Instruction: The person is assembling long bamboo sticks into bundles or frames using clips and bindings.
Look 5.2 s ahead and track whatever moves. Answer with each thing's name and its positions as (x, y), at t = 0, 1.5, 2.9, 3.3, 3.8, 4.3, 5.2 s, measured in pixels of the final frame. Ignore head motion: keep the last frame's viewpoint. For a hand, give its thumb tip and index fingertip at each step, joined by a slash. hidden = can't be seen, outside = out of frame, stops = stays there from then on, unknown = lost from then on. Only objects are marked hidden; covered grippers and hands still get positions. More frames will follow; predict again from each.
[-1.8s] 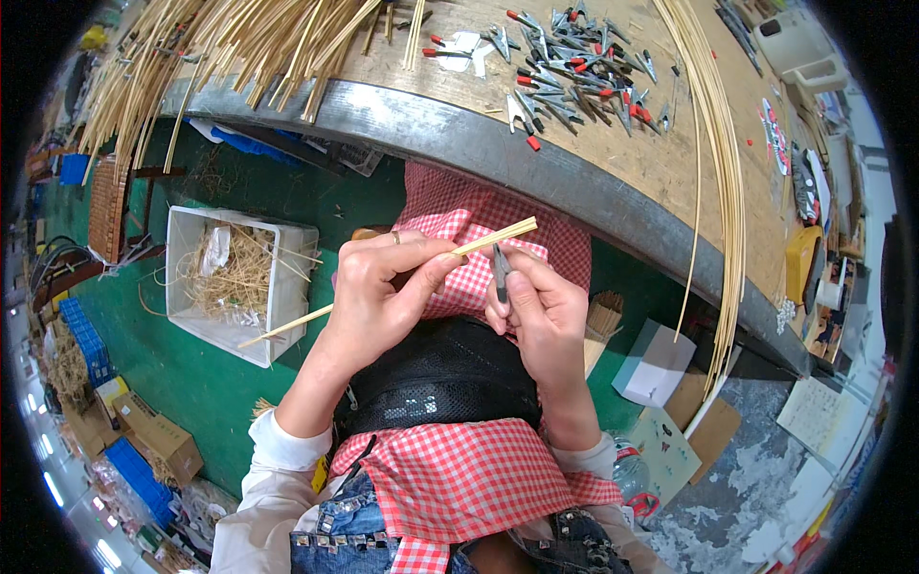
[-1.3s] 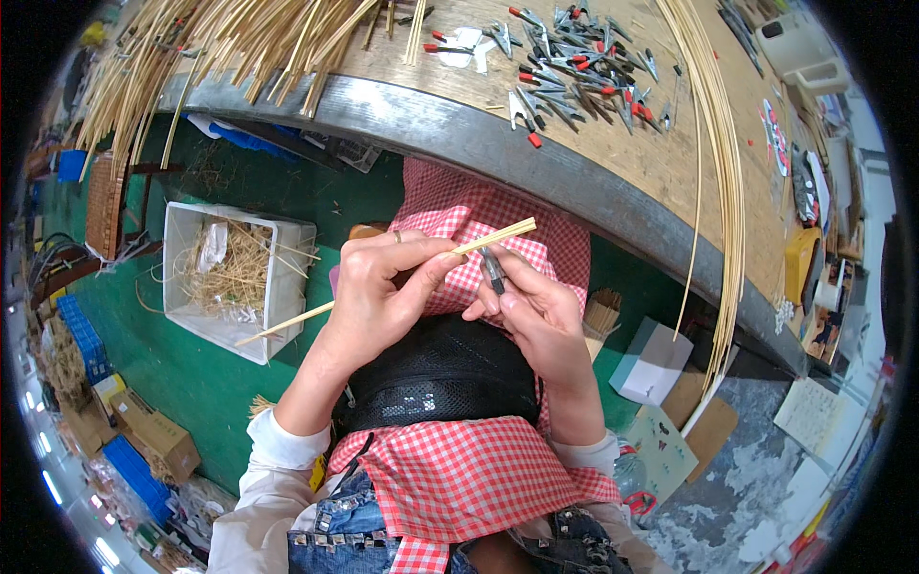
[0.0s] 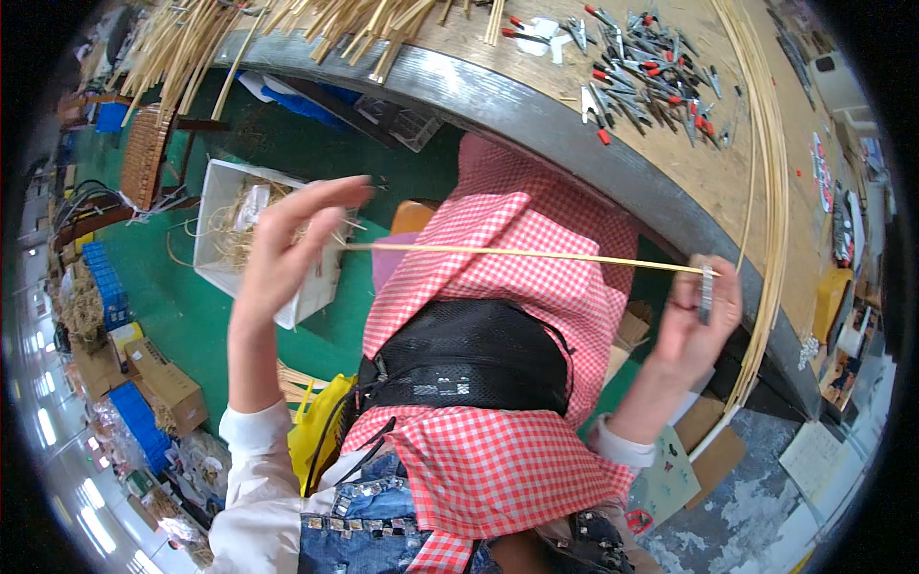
bundle of thin bamboo sticks: hidden (821, 193) (697, 201) (686, 162) (652, 150) (650, 132) (788, 339)
left hand: (352, 216)/(366, 189) (220, 39)/(238, 10) (694, 164)/(689, 139) (702, 275)/(706, 273) (666, 281)/(671, 273) (659, 279)/(664, 269) (762, 358)/(765, 344)
right hand: (725, 274)/(712, 264) (790, 293)/(788, 298) (764, 385)/(757, 386) (723, 344)/(723, 344) (668, 320)/(668, 320) (648, 320)/(653, 320) (825, 324)/(823, 315)

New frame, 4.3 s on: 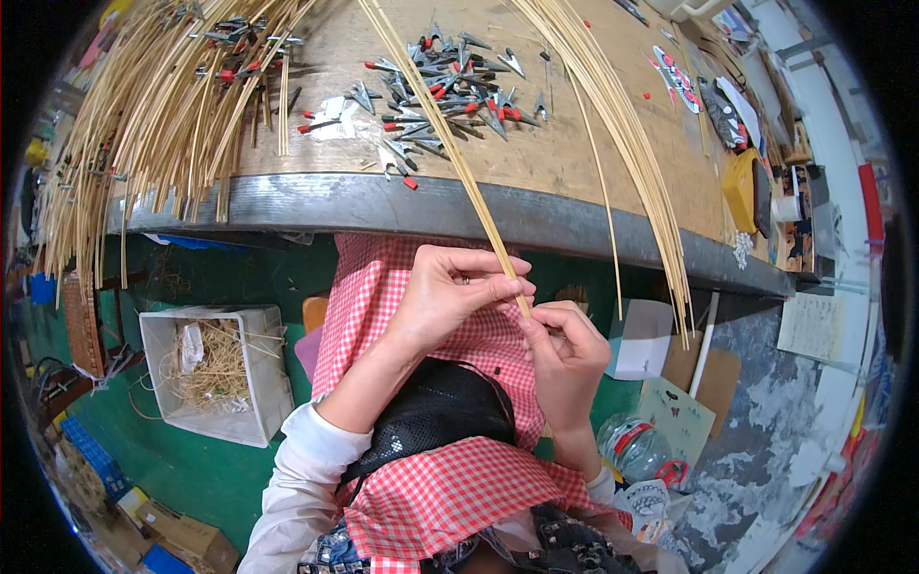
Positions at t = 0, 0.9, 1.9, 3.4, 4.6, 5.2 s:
bundle of thin bamboo sticks: (452, 151) (647, 281) (771, 90) (361, 127) (511, 155) (497, 214)
metal spring clip with dark handles: hidden hidden hidden hidden (410, 293) (349, 359)
left hand: (515, 280)/(522, 266) (629, 313)/(626, 297) (571, 160)/(578, 144) (279, 315)/(285, 304) (370, 318)/(376, 300) (324, 359)/(332, 333)
right hand: (529, 318)/(534, 317) (685, 243)/(681, 234) (651, 106)/(643, 134) (504, 148)/(499, 139) (417, 297)/(401, 283) (410, 272)/(392, 269)

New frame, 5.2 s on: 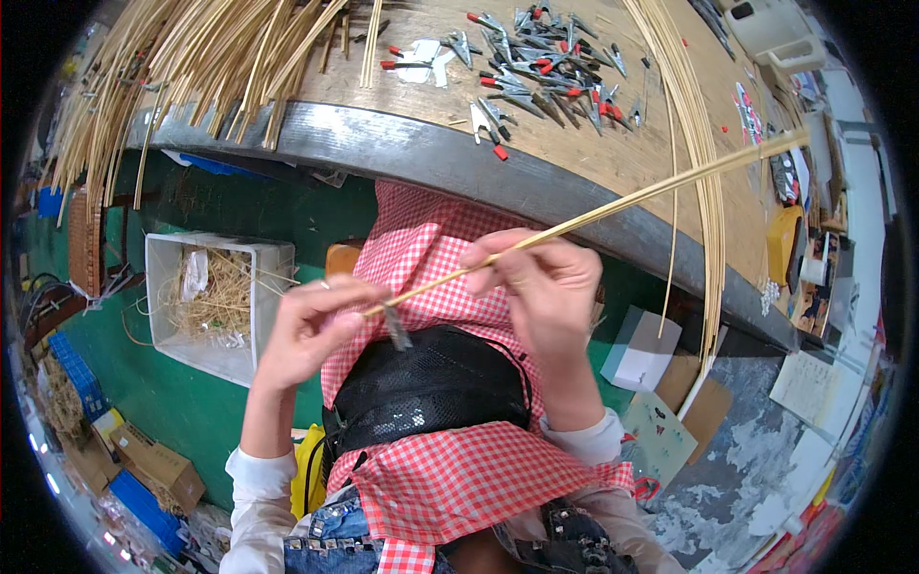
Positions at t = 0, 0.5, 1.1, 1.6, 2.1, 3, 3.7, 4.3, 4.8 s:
bundle of thin bamboo sticks: (596, 214) (464, 240) (441, 305) (375, 290) (390, 276) (405, 287) (321, 362) (411, 326) (290, 381)
metal spring clip with dark handles: (396, 327) hidden hidden hidden hidden hidden (235, 432) hidden hidden
metal spring clip with dark handles: hidden hidden hidden hidden (563, 115) (454, 281) (407, 334) (724, 290) (361, 423)
left hand: (369, 323)/(381, 296) (403, 291)/(405, 271) (428, 319)/(443, 313) (377, 293)/(386, 291) (395, 276)/(400, 266) (406, 289)/(408, 277) (359, 326)/(369, 311) (247, 357)/(247, 319) (198, 389)/(204, 378)
right hand: (496, 252)/(477, 243) (427, 295)/(425, 260) (469, 281)/(459, 278) (492, 134)/(502, 121) (575, 137)/(578, 124) (468, 285)/(456, 275) (415, 322)/(407, 295) (752, 271)/(734, 259) (791, 272)/(785, 256)

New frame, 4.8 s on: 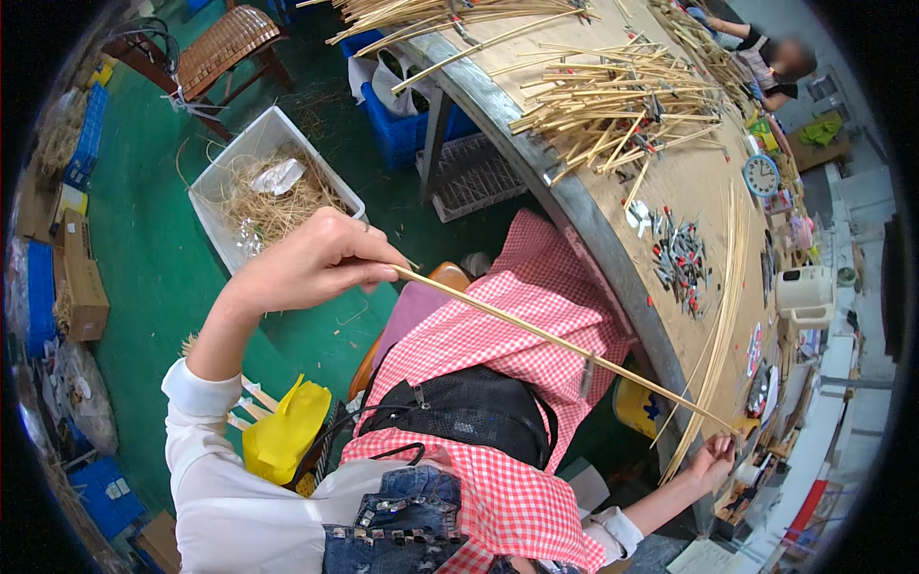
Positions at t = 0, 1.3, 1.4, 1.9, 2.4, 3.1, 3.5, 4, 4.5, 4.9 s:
bundle of thin bamboo sticks: hidden hidden hidden hidden (744, 327) (648, 240) (651, 250) (643, 250) (636, 226) (634, 227)
left hand: (394, 273)/(399, 271) (538, 122)/(551, 112) (542, 156)/(558, 149) (579, 229)/(598, 228) (590, 250)/(607, 251) (656, 299)/(653, 299) (640, 302)/(638, 301) stops
right hand: (744, 438)/(744, 428) (703, 376)/(708, 378) (698, 376)/(703, 377) (704, 387)/(706, 388) (718, 392)/(717, 393) (627, 361)/(628, 362) (636, 365)/(636, 367) (630, 371)/(631, 371) stops

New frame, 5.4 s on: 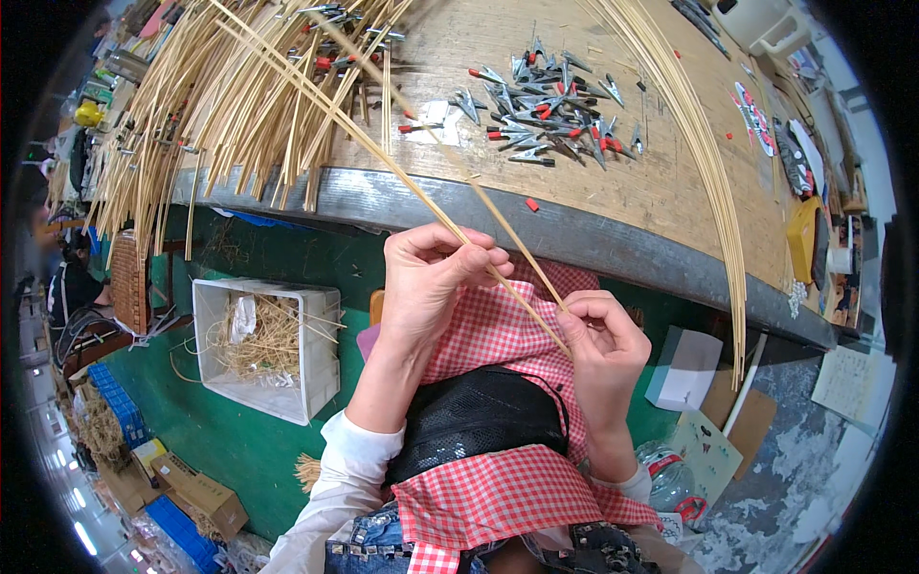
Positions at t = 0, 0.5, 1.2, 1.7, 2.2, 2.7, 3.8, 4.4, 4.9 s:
bundle of thin bamboo sticks: (409, 175) (387, 165) (715, 262) (798, 219) (771, 207) (539, 116) (639, 157) (614, 198) (500, 196)
metal spring clip with dark handles: hidden hidden hidden hidden hidden (535, 152) (529, 278) (459, 362) hidden
left hand: (480, 247)/(484, 240) (488, 254)/(489, 249) (664, 261)/(676, 219) (676, 236)/(686, 214) (641, 242)/(653, 225) (436, 253)/(447, 246) (482, 300)/(490, 289) (423, 362)/(436, 364) (429, 281)/(433, 253)
right hand: (560, 313)/(567, 313) (552, 326)/(560, 326) (701, 264)/(696, 258) (719, 224)/(729, 207) (690, 215)/(694, 208) (554, 165)/(540, 143) (536, 286)/(526, 262) (541, 265)/(529, 255) (396, 338)/(386, 329)

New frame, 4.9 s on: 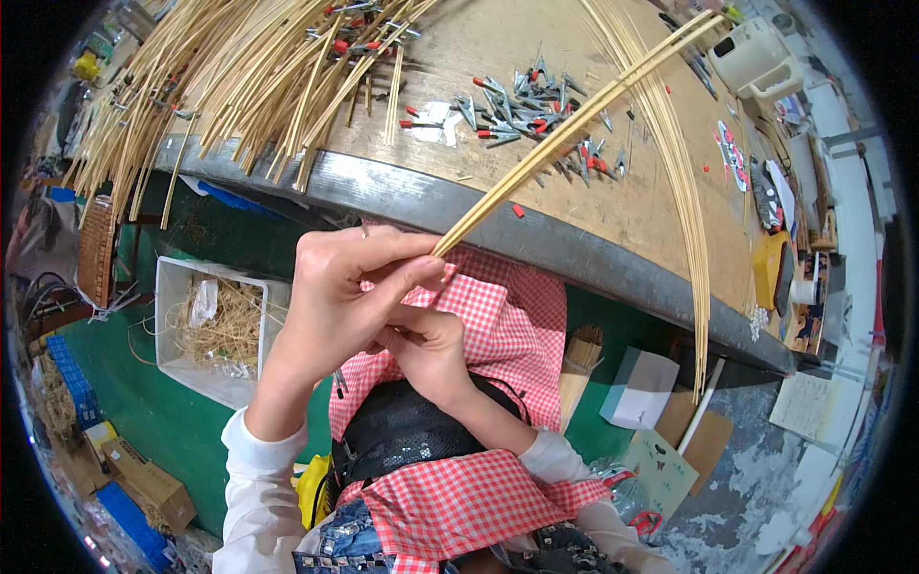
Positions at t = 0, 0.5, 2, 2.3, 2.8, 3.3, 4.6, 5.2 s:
bundle of thin bamboo sticks: (495, 197) (431, 296) (344, 334) (378, 298) (394, 313) (452, 309) hidden hidden
metal spring clip with dark handles: hidden hidden (253, 421) (257, 401) (279, 408) (251, 381) hidden hidden
metal spring clip with dark handles: hidden hidden (491, 269) (444, 277) (453, 295) (685, 257) hidden hidden
bundle of thin bamboo sticks: hidden hidden hidden hidden hidden hidden (681, 150) (454, 150)
left hand: (422, 268)/(430, 241) (371, 348)/(373, 334) (397, 297)/(399, 293) (388, 300)/(390, 290) (407, 311)/(410, 306) (237, 330)/(248, 314) (202, 90)/(226, 59) (483, 213)/(495, 189)
right hand: (374, 327)/(365, 317) (530, 216)/(516, 210) (497, 272)/(485, 241) (453, 283)/(439, 263) (473, 288)/(465, 261) (693, 239)/(680, 230) (713, 266)/(712, 270) (546, 321)/(536, 319)

